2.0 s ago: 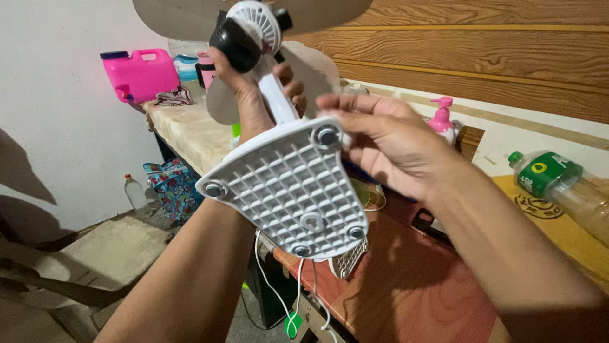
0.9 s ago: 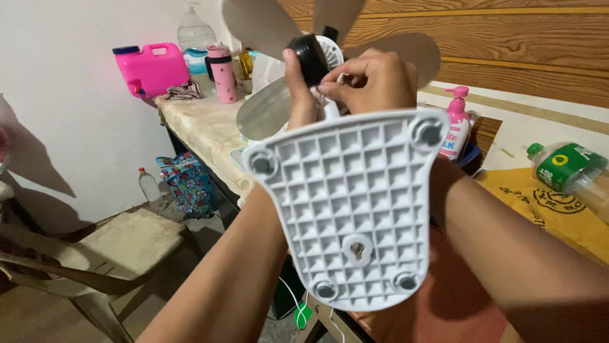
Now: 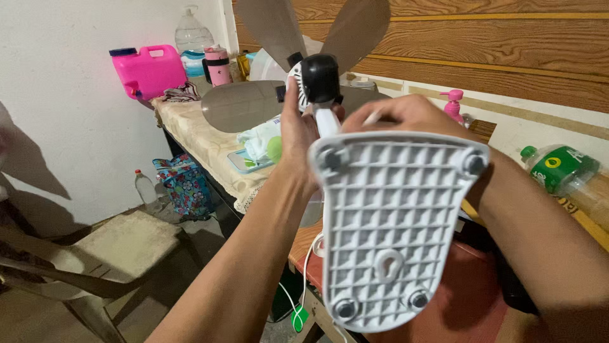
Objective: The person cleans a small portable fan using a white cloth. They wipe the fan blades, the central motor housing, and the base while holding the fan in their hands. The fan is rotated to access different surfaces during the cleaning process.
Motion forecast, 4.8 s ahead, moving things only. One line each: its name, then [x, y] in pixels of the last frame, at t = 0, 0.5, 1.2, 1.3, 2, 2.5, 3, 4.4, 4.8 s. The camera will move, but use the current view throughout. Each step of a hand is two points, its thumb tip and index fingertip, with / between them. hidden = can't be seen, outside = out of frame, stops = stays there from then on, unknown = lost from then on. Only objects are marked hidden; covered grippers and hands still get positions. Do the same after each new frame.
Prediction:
white clip fan with gray blades: [322, 91] [335, 103] [379, 134] [388, 145] [406, 198] [402, 215] [417, 221] [362, 238] [434, 225]
small white cloth: [373, 118] [443, 51] hidden hidden hidden [444, 234] [454, 238] [379, 215] [368, 213]
left hand: [284, 77]/[335, 101] [300, 84]/[350, 111] [349, 142]/[404, 126] [359, 147]/[417, 137] [328, 127]/[346, 152] [307, 202]/[341, 207] [328, 220]/[356, 216] [322, 200]/[348, 200] [320, 198]/[347, 199]
right hand: [360, 138]/[352, 136] [445, 34]/[436, 51] [377, 165]/[379, 125] [390, 170]/[387, 135] [416, 220]/[412, 189] [414, 231]/[408, 210] [434, 236]/[428, 218] [379, 210]/[371, 203] [368, 204]/[365, 203]

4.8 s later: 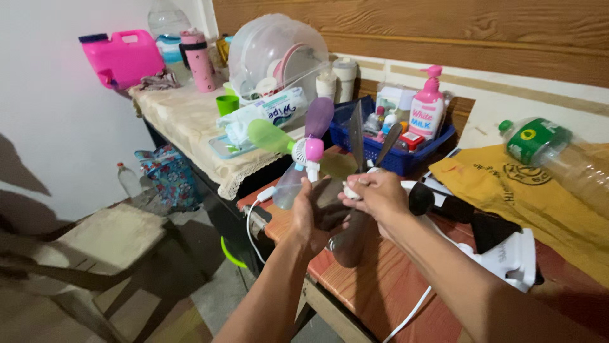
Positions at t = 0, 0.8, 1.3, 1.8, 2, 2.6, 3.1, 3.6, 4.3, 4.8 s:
white clip fan with gray blades: [415, 198] [404, 206] [401, 204] [402, 202] [411, 203] [405, 195] [404, 198] [407, 200] [397, 200] [405, 200]
small white cloth: [351, 191] [347, 194] [325, 195] [310, 201] [346, 183] [314, 202] [337, 210] [345, 203] [394, 161] [405, 163]
left hand: [302, 177]/[330, 178] [305, 188]/[331, 186] [301, 192]/[324, 184] [302, 189]/[325, 187] [304, 192]/[330, 188] [302, 188]/[328, 193] [302, 190]/[331, 185] [304, 188]/[334, 188] [320, 180]/[335, 182] [361, 115]/[344, 119]
right hand: [351, 181]/[348, 181] [339, 195]/[343, 181] [325, 200]/[322, 180] [316, 212]/[311, 195] [345, 185]/[344, 174] [322, 211]/[315, 195] [343, 219]/[338, 206] [344, 211]/[342, 200] [393, 165]/[393, 160] [401, 161]/[401, 156]

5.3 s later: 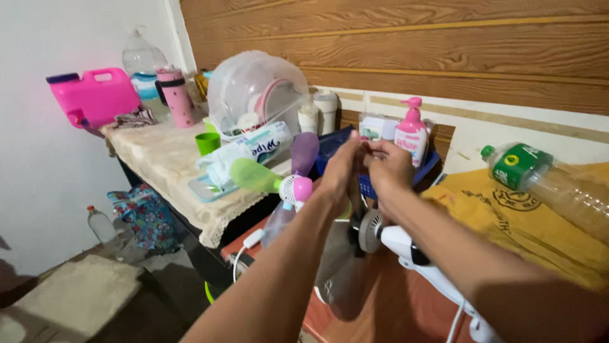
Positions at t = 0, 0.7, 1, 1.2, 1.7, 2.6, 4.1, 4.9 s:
white clip fan with gray blades: [398, 240] [377, 237] [378, 244] [380, 239] [374, 239] [356, 245] [355, 245] [376, 246]
small white cloth: [371, 185] [349, 170] [341, 169] [350, 185] [350, 183] [349, 202] [350, 211] [330, 169]
left hand: [353, 136]/[370, 149] [325, 140]/[343, 143] [318, 143]/[339, 153] [311, 144]/[333, 149] [308, 147]/[332, 147] [310, 143]/[333, 142] [308, 143]/[331, 141] [302, 147]/[336, 147]
right hand: [360, 156]/[360, 146] [348, 175]/[347, 168] [343, 178]/[342, 168] [350, 176]/[349, 179] [349, 179]/[346, 178] [344, 208]/[345, 200] [349, 214]/[349, 205] [332, 173]/[331, 162]

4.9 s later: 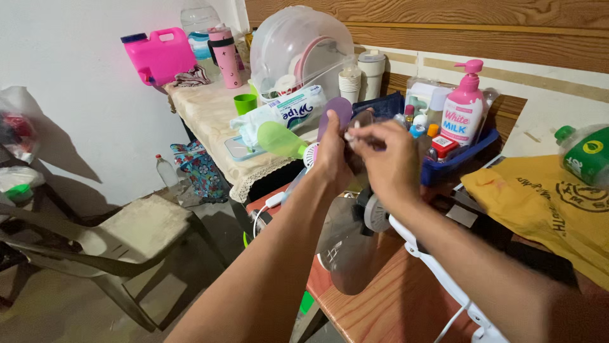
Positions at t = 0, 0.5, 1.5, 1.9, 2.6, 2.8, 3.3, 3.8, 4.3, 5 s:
white clip fan with gray blades: [398, 227] [406, 226] [402, 221] [406, 218] [412, 221] [415, 220] [418, 225] [413, 199] [419, 191] [433, 127]
small white cloth: [350, 137] [367, 121] hidden hidden hidden [433, 152] [466, 208] [477, 190] [449, 241] hidden
left hand: [330, 111]/[369, 114] [341, 109]/[376, 114] [356, 109]/[379, 129] [355, 107]/[374, 130] [366, 122]/[375, 135] [373, 122]/[378, 137] [377, 150]/[379, 168] [372, 106]/[381, 123] [429, 82]/[406, 107] outside
right hand: [353, 142]/[352, 129] [364, 127]/[367, 116] [379, 156]/[381, 152] [381, 144]/[381, 146] [384, 158]/[384, 161] [446, 141]/[433, 146] [443, 188]/[453, 200] [447, 173]/[457, 182] [428, 162]/[406, 201] [452, 92]/[409, 117]

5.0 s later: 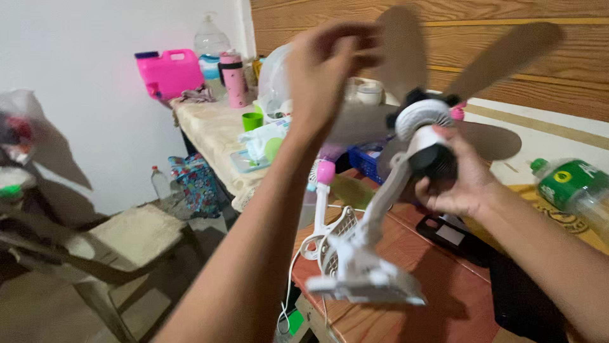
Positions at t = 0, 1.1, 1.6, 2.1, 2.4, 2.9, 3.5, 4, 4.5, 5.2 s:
white clip fan with gray blades: [426, 152] [269, 57] [197, 123] [171, 146] [175, 161] [128, 180] [144, 172] [157, 203] [198, 190] [176, 180]
small white cloth: hidden [401, 127] [370, 100] [278, 124] [216, 139] [172, 163] [202, 173] [198, 211] [206, 252] [200, 178]
left hand: [351, 41]/[367, 31] [301, 105]/[304, 117] [248, 122]/[270, 123] [229, 112]/[259, 124] [214, 126]/[237, 135] [187, 149]/[201, 151] [187, 150]/[204, 153] [219, 168]/[238, 175] [235, 177]/[251, 178] [221, 171]/[238, 166]
right hand: [443, 124]/[406, 143] [396, 102]/[385, 104] [353, 82]/[343, 89] [254, 105]/[249, 101] [206, 154]/[200, 118] [178, 176]/[164, 138] [209, 178]/[190, 154] [219, 210]/[211, 197] [230, 231]/[227, 221] [221, 169]/[220, 161]

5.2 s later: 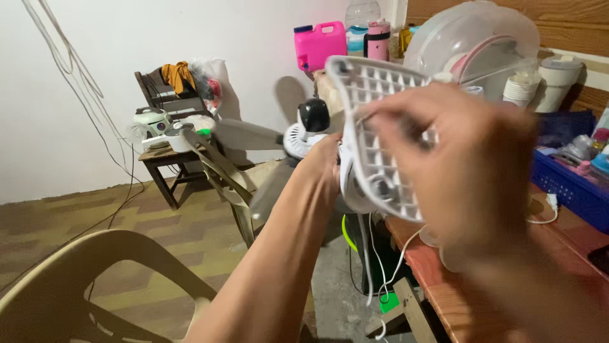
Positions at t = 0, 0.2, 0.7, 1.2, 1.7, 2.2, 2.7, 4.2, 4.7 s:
white clip fan with gray blades: [316, 133] [300, 121] [291, 124] [290, 122] [297, 123] [295, 129] [294, 136] [304, 138] [309, 136]
small white cloth: [364, 118] [338, 89] [353, 63] [340, 52] [325, 39] [372, 61] [354, 71] [365, 123] [365, 114]
left hand: [355, 131]/[372, 128] [338, 119]/[355, 114] [338, 125]/[355, 116] [333, 126]/[348, 118] [349, 120]/[356, 115] [353, 123]/[359, 119] [342, 133]/[349, 132] [349, 137]/[356, 138] [348, 134]/[360, 135]
right hand: [383, 112]/[384, 105] [359, 91]/[356, 87] [348, 50]/[349, 44] [335, 81]/[328, 75] [333, 31]/[336, 21] [344, 55]/[345, 49] [352, 59]/[351, 55] [363, 111]/[363, 99] [370, 117]/[364, 106]

